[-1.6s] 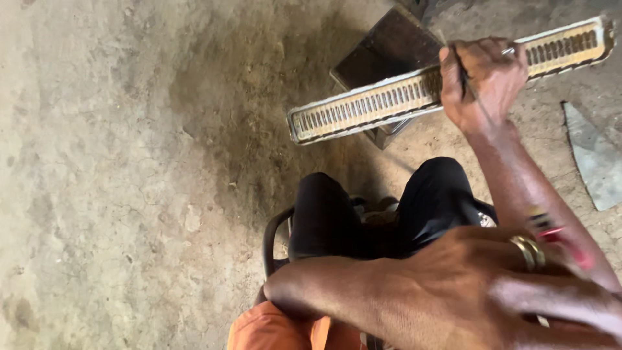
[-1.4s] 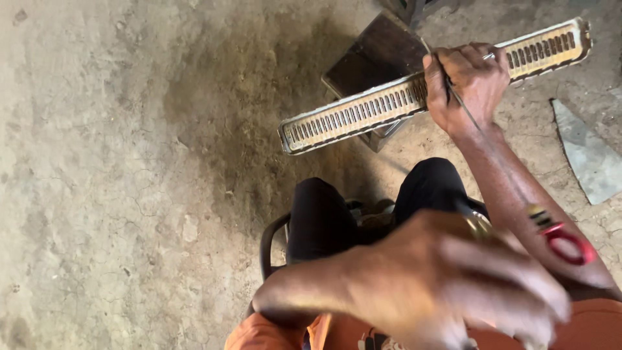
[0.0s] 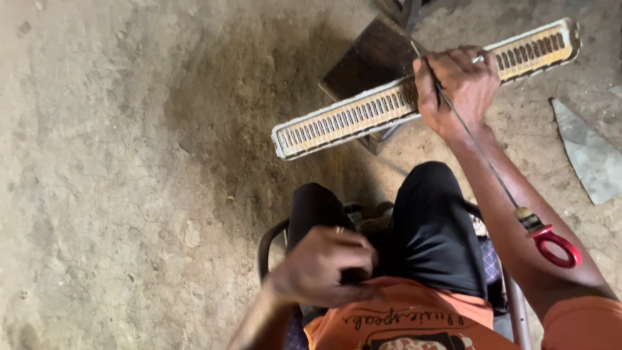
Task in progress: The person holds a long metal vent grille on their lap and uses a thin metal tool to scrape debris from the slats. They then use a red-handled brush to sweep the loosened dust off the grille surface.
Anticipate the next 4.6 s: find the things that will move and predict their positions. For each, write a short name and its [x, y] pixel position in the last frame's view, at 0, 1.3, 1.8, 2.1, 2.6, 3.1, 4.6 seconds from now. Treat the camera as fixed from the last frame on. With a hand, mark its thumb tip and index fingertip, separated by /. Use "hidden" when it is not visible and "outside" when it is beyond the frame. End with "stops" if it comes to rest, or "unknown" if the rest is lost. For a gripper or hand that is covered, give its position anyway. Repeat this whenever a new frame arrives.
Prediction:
thin metal rod with red ring handle: [487, 160] [497, 158] [495, 193] [496, 203] [478, 215] [464, 219] [480, 203]
left hand: [379, 289]/[364, 273] [347, 155]/[302, 122] [349, 157]/[303, 125] stops
right hand: [425, 62]/[428, 63] [408, 131]/[410, 129] [405, 131]/[405, 125] [401, 131]/[403, 123] [397, 150]/[398, 139] [386, 141]/[388, 131] [387, 136]/[392, 134]

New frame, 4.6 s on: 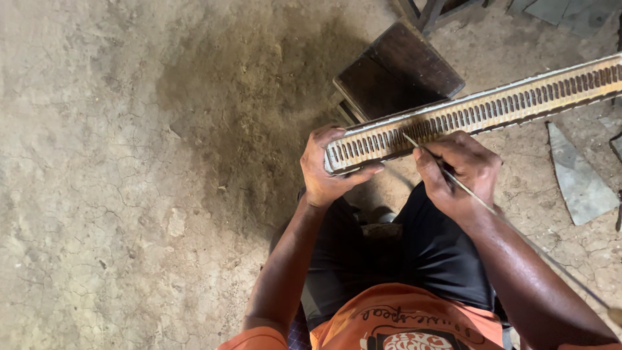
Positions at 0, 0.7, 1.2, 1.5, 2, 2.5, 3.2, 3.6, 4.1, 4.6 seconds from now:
long slotted metal grille (radiator core): [476, 114] [486, 113] [481, 119] [484, 109] [481, 103] [485, 106] [478, 109] [477, 116] [480, 112] [489, 110]
thin metal rod with red ring handle: [515, 229] [525, 61] [548, 91] [434, 107] [519, 78] [418, 115] [466, 128] [453, 130] [439, 131] [443, 134]
right hand: [423, 151]/[427, 149] [407, 113]/[424, 83] [553, 60]/[545, 31] [404, 98]/[411, 90] [489, 72]/[499, 97] [394, 97]/[412, 114] [482, 54]/[478, 61] [396, 90]/[393, 92] [446, 34]/[438, 42] [406, 68]/[399, 74]

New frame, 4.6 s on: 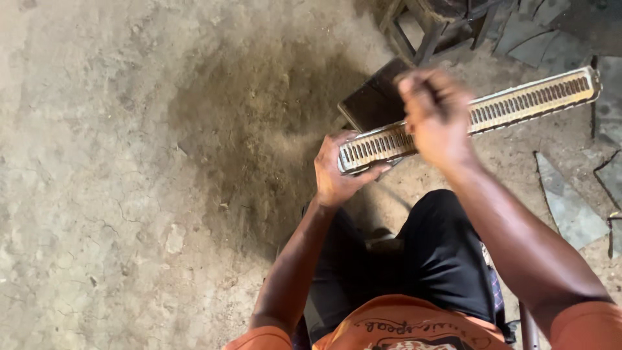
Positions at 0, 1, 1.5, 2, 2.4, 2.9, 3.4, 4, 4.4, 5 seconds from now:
thin metal rod with red ring handle: [437, 120] [446, 121] [440, 124] [436, 125] [429, 129] [423, 133] [433, 130] [450, 125] [461, 121] [421, 128]
right hand: [405, 78]/[399, 83] [464, 39]/[455, 49] [398, 97]/[395, 100] [442, 55]/[435, 68] [399, 97]/[395, 98] [415, 76]/[413, 86] [459, 64]/[452, 77] [404, 89]/[400, 93] [481, 41]/[474, 58] [403, 133]/[413, 95]

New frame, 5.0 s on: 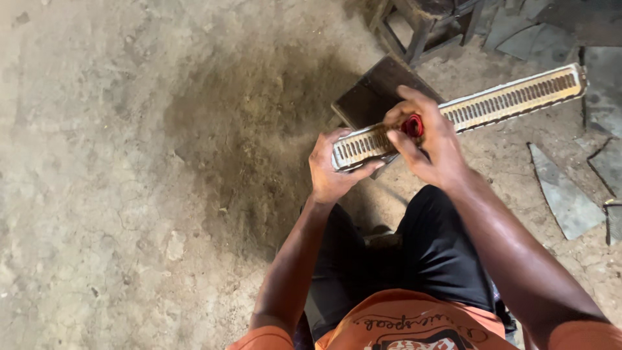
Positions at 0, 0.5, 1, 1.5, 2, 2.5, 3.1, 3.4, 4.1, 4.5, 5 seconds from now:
thin metal rod with red ring handle: [413, 126] [419, 132] [435, 125] [540, 110] [515, 108] [430, 126] [437, 123] [461, 120] [463, 119] [449, 124] [434, 129]
right hand: [395, 132]/[404, 95] [395, 131]/[403, 107] [493, 66]/[482, 67] [596, 36]/[557, 56] [594, 42]/[552, 68] [473, 85]/[456, 93] [459, 85]/[455, 109] [515, 52]/[495, 89] [544, 72]/[506, 87] [400, 110]/[403, 130] [464, 83]/[452, 114]

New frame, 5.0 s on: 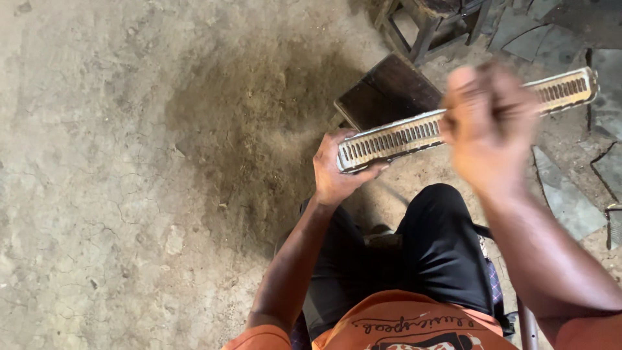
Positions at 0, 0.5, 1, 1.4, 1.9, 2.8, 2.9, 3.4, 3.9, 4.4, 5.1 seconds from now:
thin metal rod with red ring handle: [439, 128] [425, 129] [425, 129] [426, 129] [423, 129] [417, 133] [420, 126] [531, 104] [528, 102] [533, 102] [526, 104]
right hand: [471, 81]/[458, 113] [455, 81]/[440, 98] [406, 104]/[415, 129] [453, 83]/[445, 117] [401, 112]/[403, 131] [397, 108]/[400, 131] [398, 106]/[400, 128] outside/[617, 53] outside outside outside

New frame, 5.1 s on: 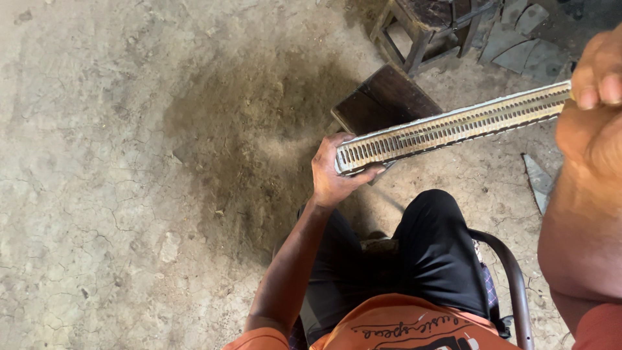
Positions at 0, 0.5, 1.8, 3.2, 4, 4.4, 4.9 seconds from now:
thin metal rod with red ring handle: [515, 108] [515, 109] [445, 127] hidden hidden [439, 126] hidden
right hand: outside/[610, 101] outside/[612, 107] [491, 74]/[470, 89] [394, 107]/[399, 133] [402, 107]/[404, 132] [473, 66]/[456, 109] [410, 99]/[409, 125]

